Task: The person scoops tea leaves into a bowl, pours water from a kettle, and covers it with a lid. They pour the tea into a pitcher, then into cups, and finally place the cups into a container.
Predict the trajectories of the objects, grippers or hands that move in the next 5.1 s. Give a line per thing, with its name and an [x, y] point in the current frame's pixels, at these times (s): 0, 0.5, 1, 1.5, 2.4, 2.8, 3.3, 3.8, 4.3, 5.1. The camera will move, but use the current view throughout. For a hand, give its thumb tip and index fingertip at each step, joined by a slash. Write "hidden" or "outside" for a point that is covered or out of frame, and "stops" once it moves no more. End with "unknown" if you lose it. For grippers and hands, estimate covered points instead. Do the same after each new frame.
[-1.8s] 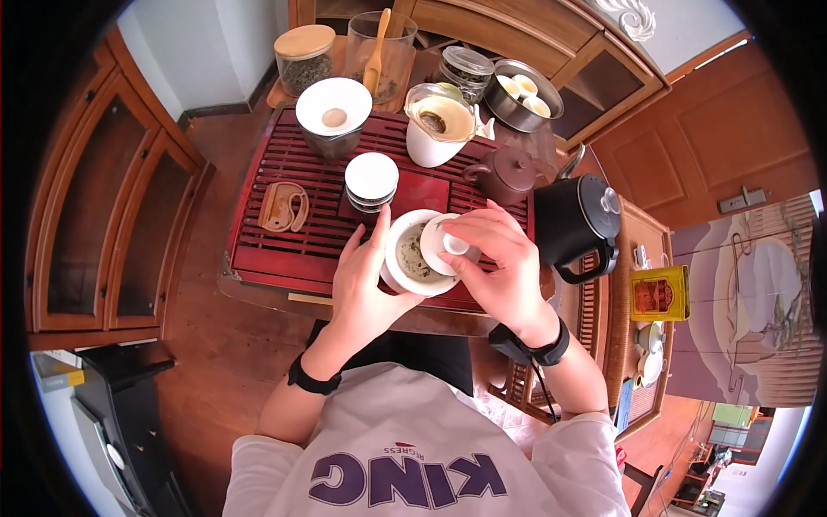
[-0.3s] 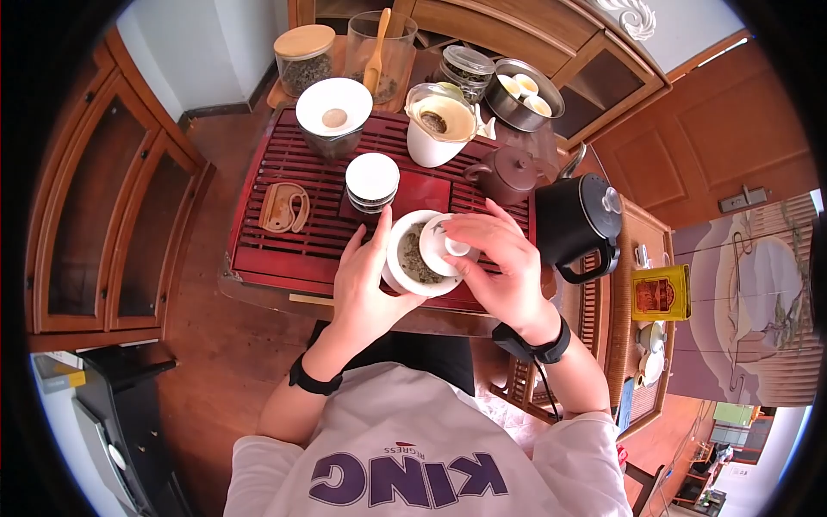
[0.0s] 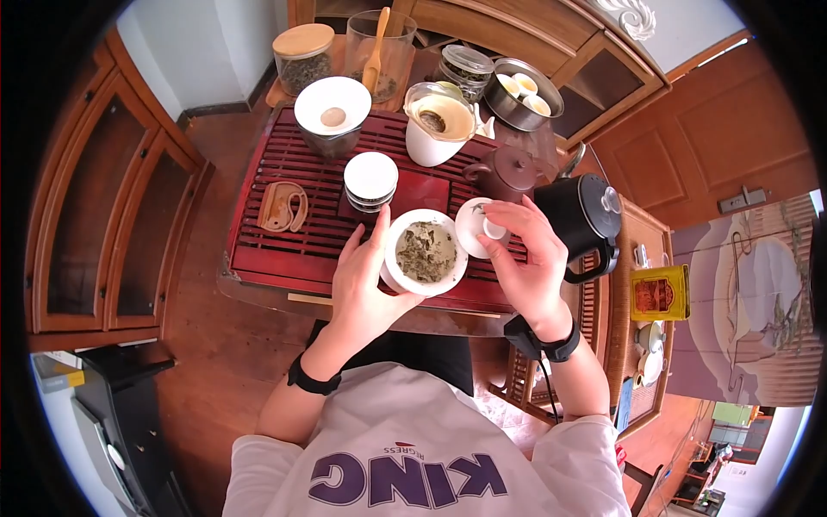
white gaiwan lid: [483, 227] [425, 253] [460, 232] [438, 243] [437, 251] [448, 239] [424, 234] [445, 247] [424, 248] [444, 242]
right hand: [482, 239]/[487, 219] [428, 268]/[422, 248] [467, 245]/[462, 224] [446, 259]/[438, 241] [443, 267]/[437, 250] [457, 254]/[453, 237] [429, 253]/[422, 237] [456, 258]/[454, 245] [431, 269]/[418, 252] [453, 254]/[451, 240]

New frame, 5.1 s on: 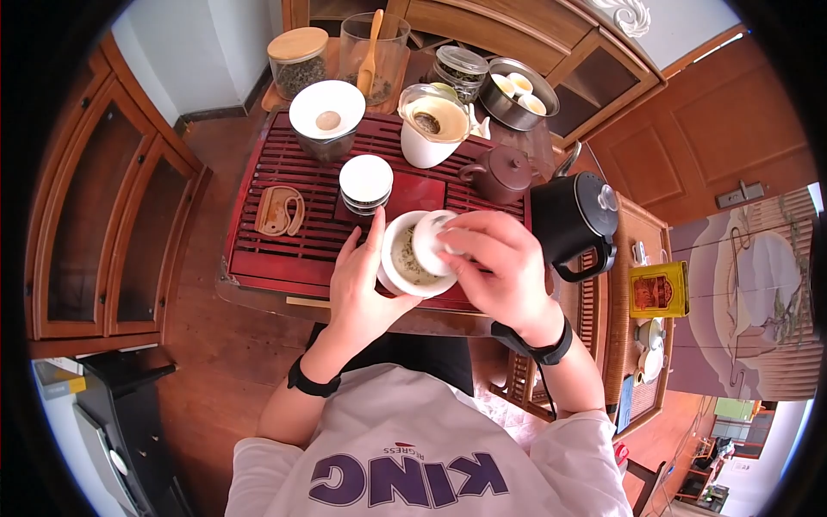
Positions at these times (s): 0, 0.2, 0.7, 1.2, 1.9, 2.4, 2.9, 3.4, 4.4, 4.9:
white gaiwan lid: [439, 243] [417, 252] [425, 229] [446, 245] [421, 249] [457, 240] [413, 268] [469, 235] [448, 240] [422, 256]
right hand: [449, 255]/[446, 241] [434, 280]/[412, 266] [434, 259]/[423, 236] [434, 253]/[451, 241] [421, 271]/[416, 252] [457, 244]/[456, 228] [429, 289]/[402, 265] [477, 256]/[460, 229] [462, 258]/[450, 231] [429, 278]/[421, 251]

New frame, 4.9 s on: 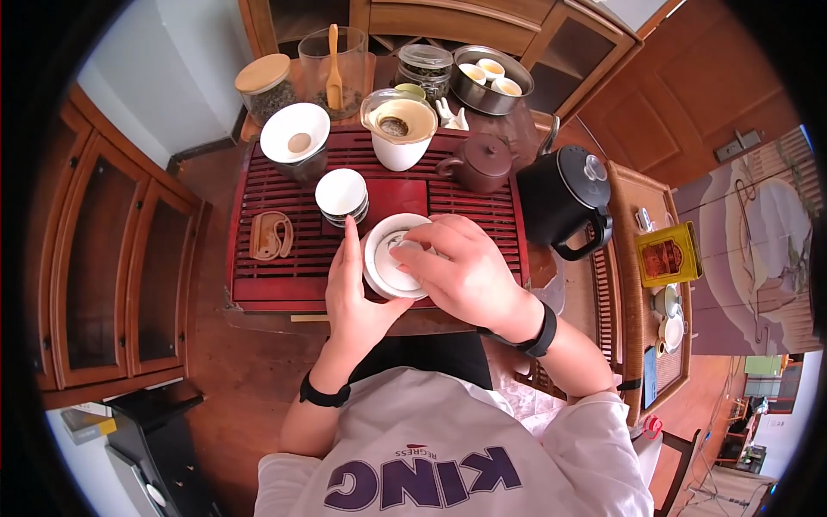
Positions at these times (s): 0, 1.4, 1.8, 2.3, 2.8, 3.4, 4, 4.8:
white gaiwan bowl with saucer: [401, 258] [398, 261] [400, 261] [441, 254] [502, 231] [508, 228] stops
white gaiwan lid: [403, 258] [401, 257] [403, 258] [444, 251] [510, 227] [516, 222] stops
left hand: [418, 288]/[348, 214] [409, 304]/[355, 230] [403, 297]/[350, 219] [427, 287]/[401, 200] [444, 283]/[447, 239] [442, 285]/[444, 260] stops
right hand: [415, 278]/[401, 254] [405, 301]/[371, 228] [410, 299]/[375, 229] [440, 292]/[428, 220] [500, 266]/[503, 197] [500, 271]/[555, 186] [512, 226]/[523, 209] [513, 227]/[525, 207]

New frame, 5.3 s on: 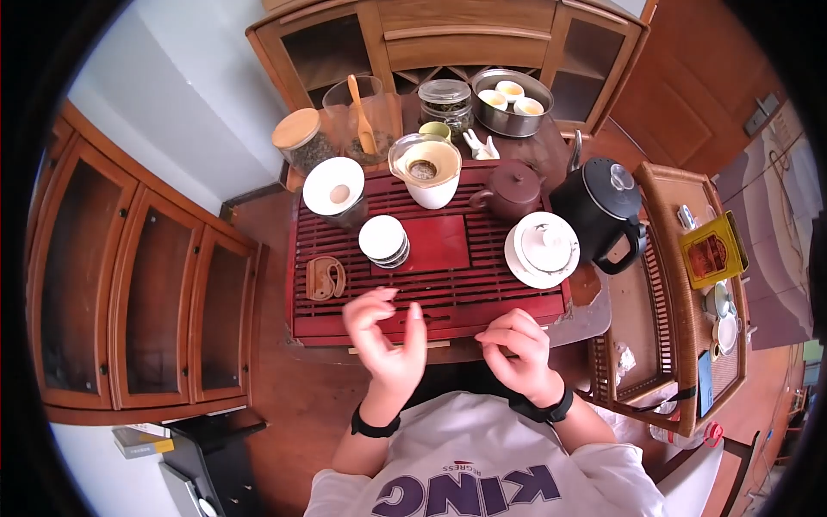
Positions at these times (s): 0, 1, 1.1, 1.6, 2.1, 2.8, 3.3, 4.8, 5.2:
stack of small teacups: [384, 242] [384, 242] [384, 240] [386, 241] [383, 242] [382, 242] [364, 243] stops
brown clay teapot: [512, 193] [512, 193] [512, 193] [512, 193] [499, 198] [489, 201] stops
brown clay teapot lid: [517, 182] [517, 182] [517, 182] [517, 182] [504, 190] [493, 192] stops
left hand: [412, 308]/[392, 300] [400, 268]/[373, 206] [396, 265]/[371, 204] [390, 262]/[371, 211] [389, 259]/[374, 223] [390, 267]/[372, 222] [378, 272]/[349, 218] [498, 295]/[481, 240] [496, 300]/[482, 241]
right hand: [487, 341]/[479, 334] [475, 198]/[472, 196] [479, 202]/[474, 204] [503, 197]/[477, 217] [487, 197]/[468, 221] [477, 206]/[463, 233] [487, 210]/[467, 234] [493, 197]/[499, 185] [500, 191]/[503, 186]

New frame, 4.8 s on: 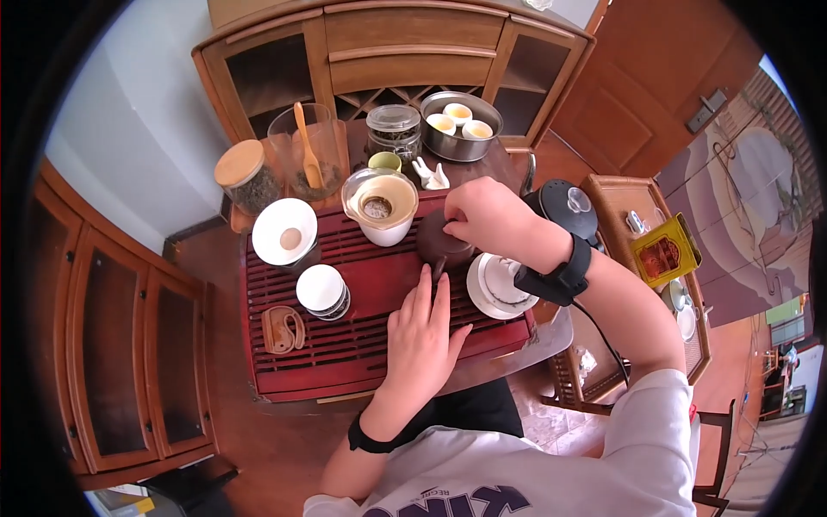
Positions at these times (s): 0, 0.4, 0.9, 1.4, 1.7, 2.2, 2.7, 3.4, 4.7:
brown clay teapot: [445, 239] [445, 239] [445, 239] [445, 239] [445, 239] [445, 239] [445, 239] [443, 235] [476, 158]
brown clay teapot lid: [451, 227] [451, 226] [482, 167] [457, 192] [459, 196] [446, 229] [445, 224] [450, 225] [489, 138]
left hand: [463, 330]/[442, 277] [462, 334]/[443, 278] [459, 337]/[440, 279] [459, 337]/[441, 278] [459, 338]/[441, 279] [459, 335]/[441, 277] [427, 318]/[421, 285] [409, 336]/[409, 323] [409, 337]/[406, 327]
right hand: [451, 231]/[456, 218] [458, 225]/[460, 219] [491, 164]/[492, 164] [471, 193]/[467, 180] [472, 196]/[468, 184] [467, 235]/[459, 230] [464, 271]/[440, 279] [443, 239]/[427, 267] [510, 147]/[532, 192]

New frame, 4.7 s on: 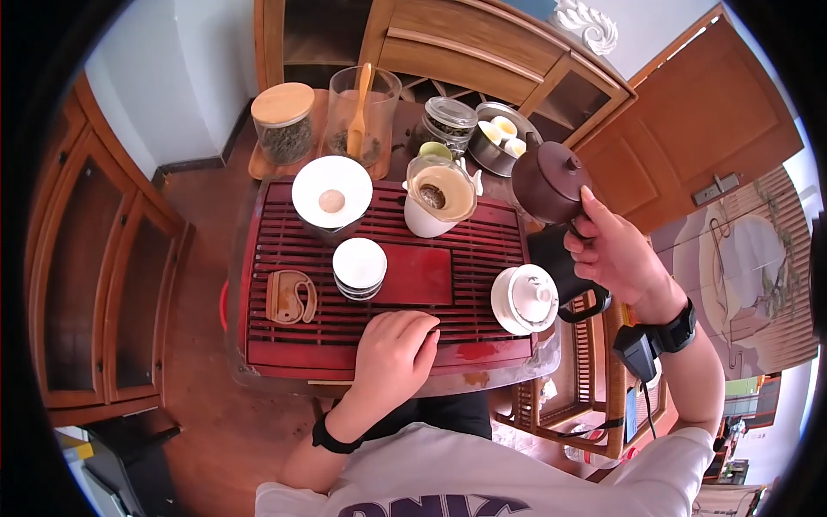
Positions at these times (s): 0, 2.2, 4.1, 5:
brown clay teapot: [548, 184] [481, 165] [474, 150] [487, 155]
brown clay teapot lid: [563, 169] [481, 169] [478, 178] [489, 183]
right hand: [585, 186]/[591, 230] [503, 170]/[540, 189] [505, 180]/[537, 167] [519, 188]/[552, 178]

